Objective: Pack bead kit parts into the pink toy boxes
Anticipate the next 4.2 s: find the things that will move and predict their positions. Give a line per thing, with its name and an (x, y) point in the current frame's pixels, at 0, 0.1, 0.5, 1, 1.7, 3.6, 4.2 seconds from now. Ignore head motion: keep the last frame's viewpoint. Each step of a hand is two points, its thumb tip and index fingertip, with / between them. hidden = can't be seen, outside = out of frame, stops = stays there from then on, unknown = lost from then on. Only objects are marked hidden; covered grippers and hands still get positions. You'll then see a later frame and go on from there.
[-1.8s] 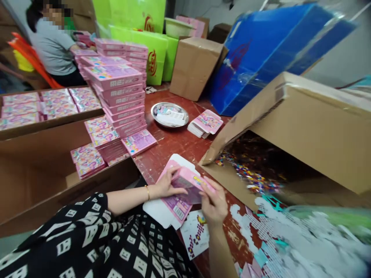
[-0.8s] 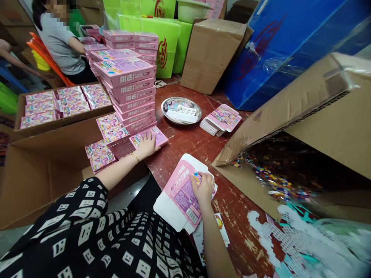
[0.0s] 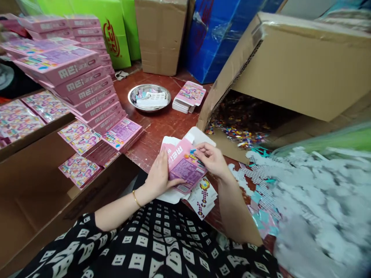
pink toy box: (187, 166) (192, 169) (191, 162) (195, 161) (181, 154) (173, 169) (173, 165)
left hand: (185, 180)/(170, 149) (191, 181)/(188, 165) (189, 161)/(182, 140) (196, 157)/(185, 154) (177, 157)/(178, 148) (176, 161)/(167, 148) (212, 175)/(209, 179)
right hand: (192, 151)/(194, 153) (199, 157)/(198, 157) (202, 155)/(223, 134) (206, 158)/(205, 158) (188, 159)/(194, 151) unknown

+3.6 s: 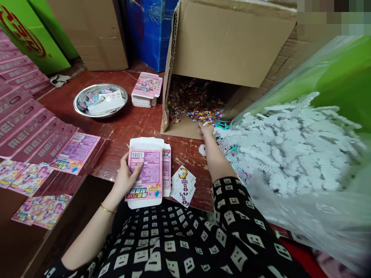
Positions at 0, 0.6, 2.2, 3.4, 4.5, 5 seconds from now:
clear bag of colorful beads: hidden (177, 161) (166, 158) hidden hidden (153, 158)
white pattern card: (183, 184) (183, 184) (181, 159) (160, 166) (158, 165) (166, 167)
white plastic pegboard: hidden hidden (180, 174) (165, 182) (158, 181) (161, 161)
teal plastic tweezers: hidden hidden hidden (224, 127) (155, 158) (161, 150)
left hand: (144, 166)/(133, 155) (178, 170)/(178, 173) (168, 166)/(167, 158) (164, 166)/(158, 161) (154, 167)/(149, 155) (147, 168)/(137, 158)

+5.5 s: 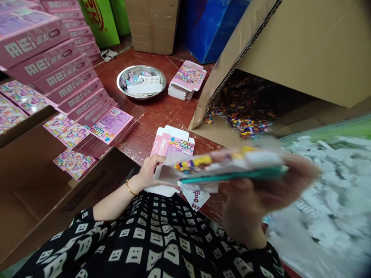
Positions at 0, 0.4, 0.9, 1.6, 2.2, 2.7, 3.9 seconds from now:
pink toy box: (170, 171) (172, 159) (176, 158) (168, 155) (174, 160) (180, 174) (182, 154)
clear bag of colorful beads: (194, 164) (189, 142) (188, 152) hidden hidden hidden hidden
white pattern card: (212, 175) (195, 161) (197, 160) hidden hidden hidden hidden
white plastic pegboard: (243, 161) (219, 143) (209, 146) (171, 161) (178, 164) (174, 172) hidden
teal plastic tweezers: (235, 175) (208, 155) (211, 159) (181, 167) (187, 171) (185, 177) hidden
small pink packet: hidden hidden hidden hidden (233, 200) (196, 190) hidden
left hand: (175, 185)/(166, 167) (177, 175)/(165, 149) (181, 175)/(169, 155) (166, 168)/(152, 151) (174, 173)/(153, 143) (178, 190)/(154, 168) (176, 170)/(165, 154)
right hand: (241, 174)/(274, 152) (211, 158)/(237, 142) (205, 156)/(219, 140) (258, 171)/(257, 168) (229, 197)/(236, 199) (209, 197)/(202, 194) (193, 170)/(200, 152)

